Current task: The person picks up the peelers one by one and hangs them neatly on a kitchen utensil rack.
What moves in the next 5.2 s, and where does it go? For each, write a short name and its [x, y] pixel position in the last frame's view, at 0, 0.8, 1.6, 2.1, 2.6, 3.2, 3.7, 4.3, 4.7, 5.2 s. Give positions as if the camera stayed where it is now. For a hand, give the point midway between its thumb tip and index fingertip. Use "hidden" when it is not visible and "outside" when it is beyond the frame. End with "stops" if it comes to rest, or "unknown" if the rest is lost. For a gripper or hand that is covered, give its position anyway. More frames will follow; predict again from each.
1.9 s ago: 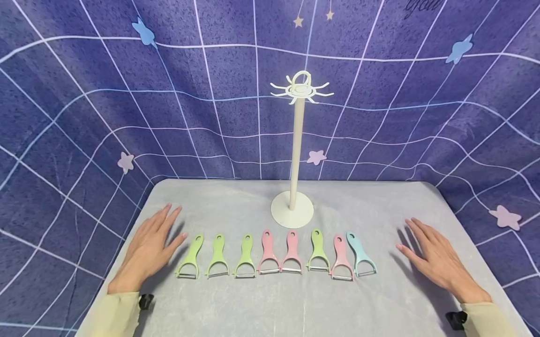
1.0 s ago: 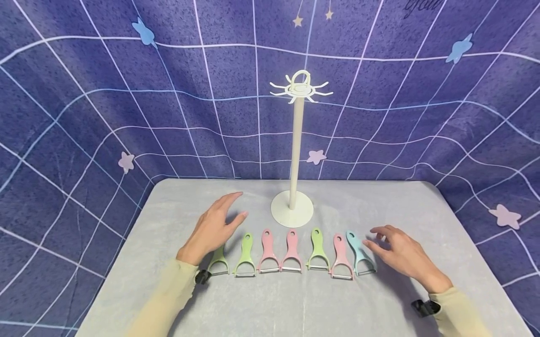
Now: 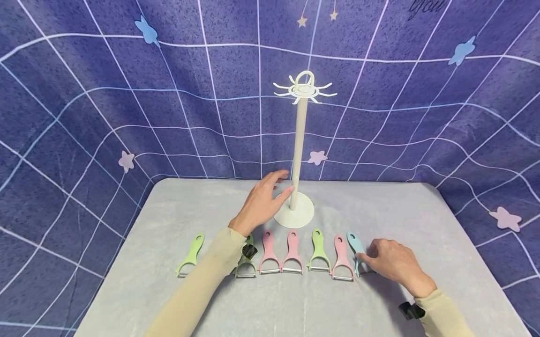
light blue peeler: [359, 251] [359, 251] [359, 250] [359, 246] [359, 238] [356, 221] [350, 199] [341, 170] [337, 152] [331, 129]
left hand: [285, 180] [295, 169] stops
right hand: [358, 256] [354, 257] [355, 256] [356, 253] [354, 245] [350, 228] [343, 207] [334, 178] [330, 161] [324, 140]

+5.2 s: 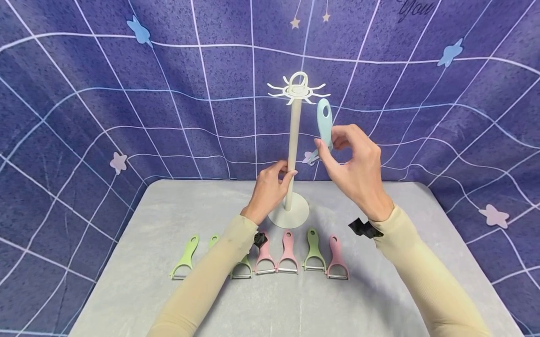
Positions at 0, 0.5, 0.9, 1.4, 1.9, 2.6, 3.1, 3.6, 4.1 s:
light blue peeler: [325, 129] [318, 122] [312, 122] [310, 125] stops
right hand: [318, 140] [311, 134] [306, 135] [303, 136] [305, 137] [313, 146] [318, 176] [325, 211] [331, 236]

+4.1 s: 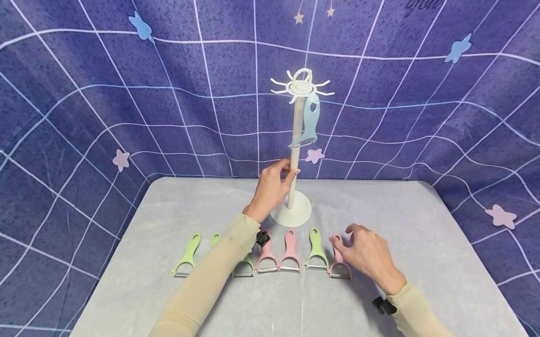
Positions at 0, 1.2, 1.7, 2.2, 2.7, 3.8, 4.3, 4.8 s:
pink peeler: [338, 256] [338, 252] [338, 251] [339, 249] [340, 244] [351, 205] [351, 182] [352, 162]
right hand: [334, 235] [333, 259] [333, 259] [333, 256] [335, 249] [343, 210] [343, 187] [343, 165]

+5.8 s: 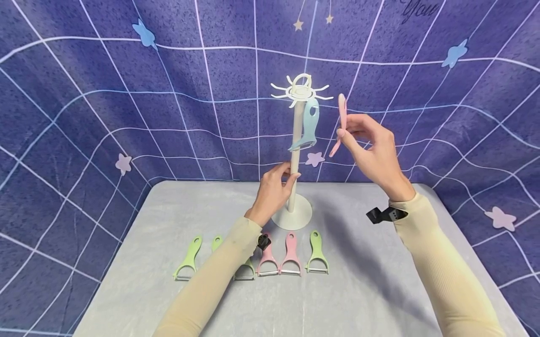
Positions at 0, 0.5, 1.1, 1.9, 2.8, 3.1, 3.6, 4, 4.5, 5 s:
pink peeler: [343, 124] [334, 120] [329, 122] [326, 122] stops
right hand: [334, 127] [325, 124] [320, 127] [321, 128] [326, 151] [325, 161] [324, 181] [322, 201] [320, 221] [317, 240]

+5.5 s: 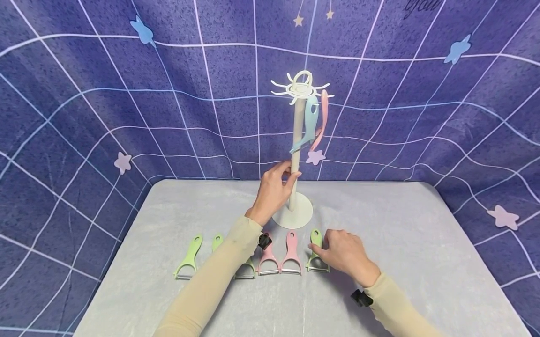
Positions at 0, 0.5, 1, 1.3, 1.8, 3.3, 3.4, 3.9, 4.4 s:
light green peeler: [317, 251] [316, 249] [316, 249] [316, 249] [318, 248] [324, 240] [325, 239] [331, 232] [340, 223]
right hand: [313, 249] [311, 252] [312, 252] [312, 252] [313, 252] [321, 246] [322, 245] [328, 239] [338, 230]

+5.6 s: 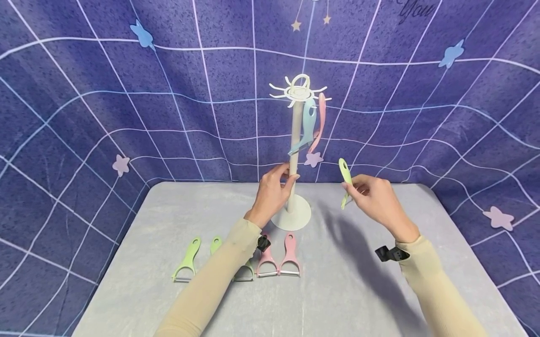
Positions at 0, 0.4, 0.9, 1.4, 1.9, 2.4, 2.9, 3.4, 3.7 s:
light green peeler: [348, 181] [349, 161] [346, 137] [343, 115] [334, 106] [328, 110] [326, 114] stops
right hand: [339, 185] [340, 164] [336, 141] [333, 117] [325, 109] [320, 111] [319, 115] [318, 118] [321, 120]

